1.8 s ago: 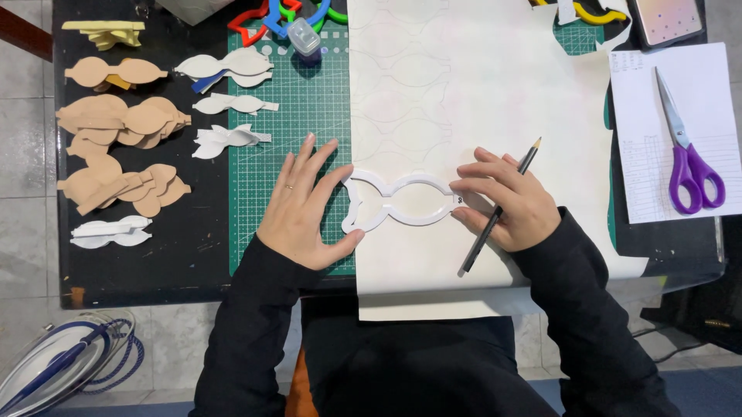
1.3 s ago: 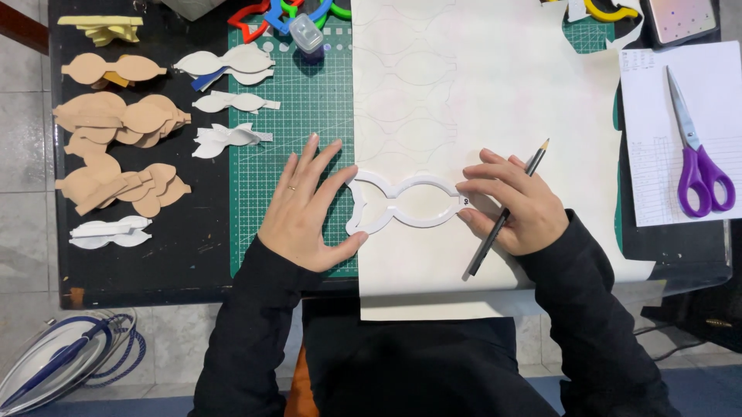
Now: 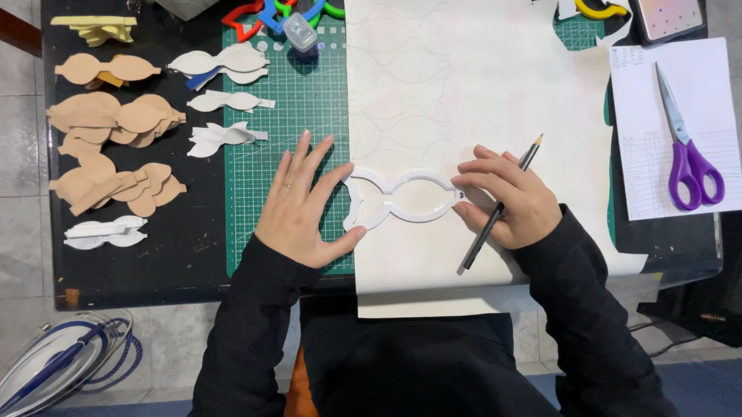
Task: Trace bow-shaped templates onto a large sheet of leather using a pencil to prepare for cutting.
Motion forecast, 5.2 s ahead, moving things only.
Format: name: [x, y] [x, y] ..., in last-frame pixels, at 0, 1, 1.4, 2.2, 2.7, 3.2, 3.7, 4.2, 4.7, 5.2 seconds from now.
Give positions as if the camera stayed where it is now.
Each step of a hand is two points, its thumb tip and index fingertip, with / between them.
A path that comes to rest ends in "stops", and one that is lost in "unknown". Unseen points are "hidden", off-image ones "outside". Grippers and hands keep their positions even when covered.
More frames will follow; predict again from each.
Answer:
white bow-shaped plastic template: [401, 197] [401, 196] [403, 198] [401, 194] [382, 183] [379, 179] [381, 182] [383, 183] [381, 183] [376, 194]
black pencil: [501, 205] [499, 205] [500, 207] [509, 176] [455, 197] [456, 207] [451, 205] [454, 152] [442, 155] [435, 158]
left hand: [366, 232]/[352, 167] [365, 231]/[351, 167] [366, 231]/[351, 168] [368, 225]/[355, 166] [372, 218]/[359, 156] [371, 214]/[359, 155] [371, 217]/[357, 157] [370, 222]/[356, 158] stops
right hand: [454, 204]/[458, 184] [454, 203]/[458, 182] [455, 206]/[458, 185] [466, 178]/[464, 181] [379, 190]/[420, 208] [382, 193]/[414, 213] [374, 203]/[404, 223] [384, 181]/[402, 171] [382, 178]/[399, 169] [371, 173]/[386, 166]

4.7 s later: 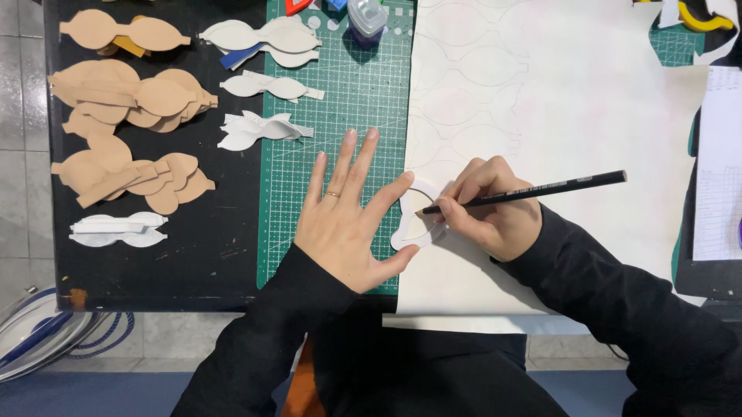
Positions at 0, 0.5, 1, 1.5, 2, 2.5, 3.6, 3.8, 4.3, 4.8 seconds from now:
white bow-shaped plastic template: [436, 205] [428, 216] [429, 210] [448, 215] [444, 211] [424, 205] [448, 221] [448, 222] [452, 219] [451, 217]
black pencil: [522, 193] [514, 197] [489, 263] [510, 292] [542, 207] [488, 192] [507, 149] [508, 150] [537, 145] [532, 213]
right hand: [443, 205]/[467, 199] [432, 198]/[453, 195] [440, 225]/[446, 222] [456, 241]/[473, 248] [457, 220]/[482, 214] [425, 227]/[448, 210] [448, 190]/[476, 179] [448, 189]/[475, 179] [476, 178]/[499, 166] [486, 246]/[490, 192]

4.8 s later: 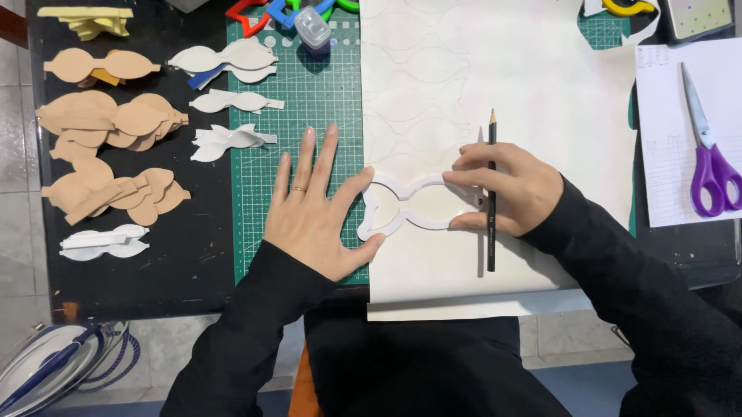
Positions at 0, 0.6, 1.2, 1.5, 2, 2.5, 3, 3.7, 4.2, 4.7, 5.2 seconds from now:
black pencil: [492, 191] [489, 192] [507, 193] [504, 193] [533, 217] [549, 224] [548, 206] [502, 201] [523, 140] [558, 162] [640, 333]
left hand: [382, 236]/[372, 173] [433, 230]/[432, 184] [434, 231]/[429, 185] [434, 228]/[430, 185] [433, 229]/[428, 183] [431, 229]/[428, 181] [432, 228]/[429, 181] [429, 224]/[426, 180] [429, 227]/[427, 179] [427, 230]/[427, 183] [423, 228]/[424, 174]
right hand: [456, 228]/[450, 176] [454, 235]/[449, 178] [444, 208]/[456, 193] [443, 203]/[458, 194] [462, 195]/[490, 221] [482, 203]/[514, 227] [469, 205]/[491, 201] [443, 209]/[461, 203] [472, 179]/[494, 163] [495, 192]/[511, 178] [582, 304]/[605, 306]

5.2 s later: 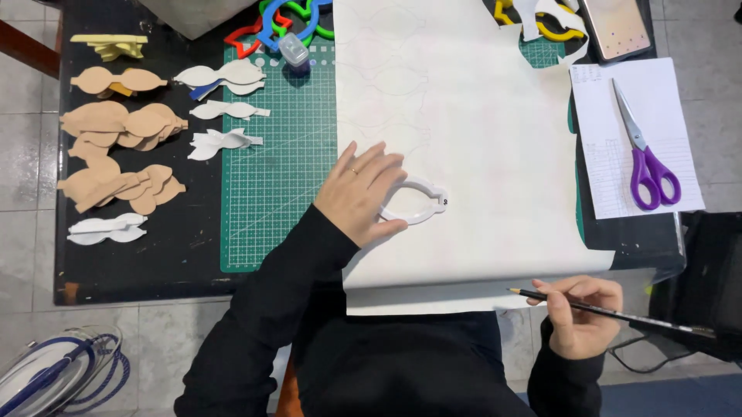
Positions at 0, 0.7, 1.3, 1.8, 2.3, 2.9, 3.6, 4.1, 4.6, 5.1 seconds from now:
white bow-shaped plastic template: [401, 202] [283, 344] [337, 335] [363, 354] [368, 312] [302, 293] [365, 152] [377, 155] [374, 152] [375, 149]
black pencil: [610, 313] [603, 335] hidden hidden hidden [451, 145] [444, 180] [450, 149] [452, 135] [454, 137]
large white leather sheet: [456, 139] [456, 139] [432, 136] [435, 144] [618, 203] [436, 266] [448, 272] [448, 272] [443, 265] [444, 258]
left hand: [404, 226]/[401, 176] [309, 328]/[307, 316] [329, 322]/[347, 299] [362, 342]/[381, 332] [344, 305]/[347, 303] [287, 293]/[330, 285] [366, 153]/[366, 127] [432, 271]/[410, 228] [414, 263]/[396, 216] [407, 251]/[389, 199]
right hand: [555, 290]/[576, 291] [554, 296]/[553, 287] unknown

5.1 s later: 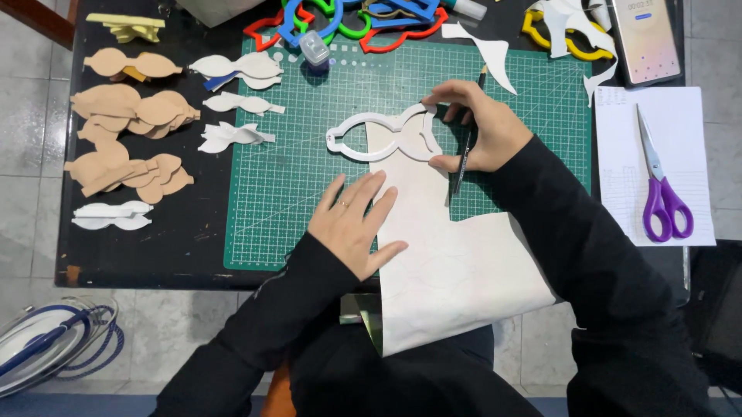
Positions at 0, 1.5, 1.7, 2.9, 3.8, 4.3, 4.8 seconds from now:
white bow-shaped plastic template: [384, 136] [396, 147] stops
left hand: [407, 246]/[394, 190] [397, 179]/[387, 127] [398, 182]/[388, 129] [391, 168]/[382, 117] [392, 174]/[381, 121] [394, 172]/[384, 122] [391, 178]/[383, 122]
right hand: [427, 164]/[435, 91] [437, 169]/[436, 104] stops

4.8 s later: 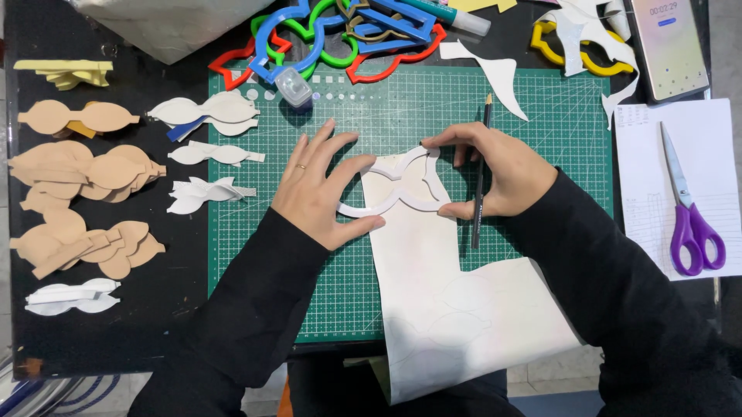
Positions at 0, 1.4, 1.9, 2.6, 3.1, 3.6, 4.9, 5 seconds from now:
white bow-shaped plastic template: [388, 185] [397, 176] [385, 167] [417, 189] [414, 174] [410, 176] [407, 183] [406, 184]
black pencil: [481, 171] [494, 171] [489, 216] [486, 180] [482, 166] [480, 163] [476, 168] [475, 168]
left hand: [385, 223]/[373, 160] [383, 240]/[384, 176] [401, 221]/[420, 191] [389, 194]/[371, 157] [381, 217]/[363, 142] [382, 220]/[362, 145] [376, 242]/[355, 151] [376, 243]/[356, 152]
right hand: [439, 215]/[439, 142] [447, 213]/[452, 145] [415, 239]/[459, 175] [436, 212]/[433, 157] [429, 201]/[429, 145] [425, 203]/[427, 146] [431, 216]/[424, 151] [431, 217]/[424, 152]

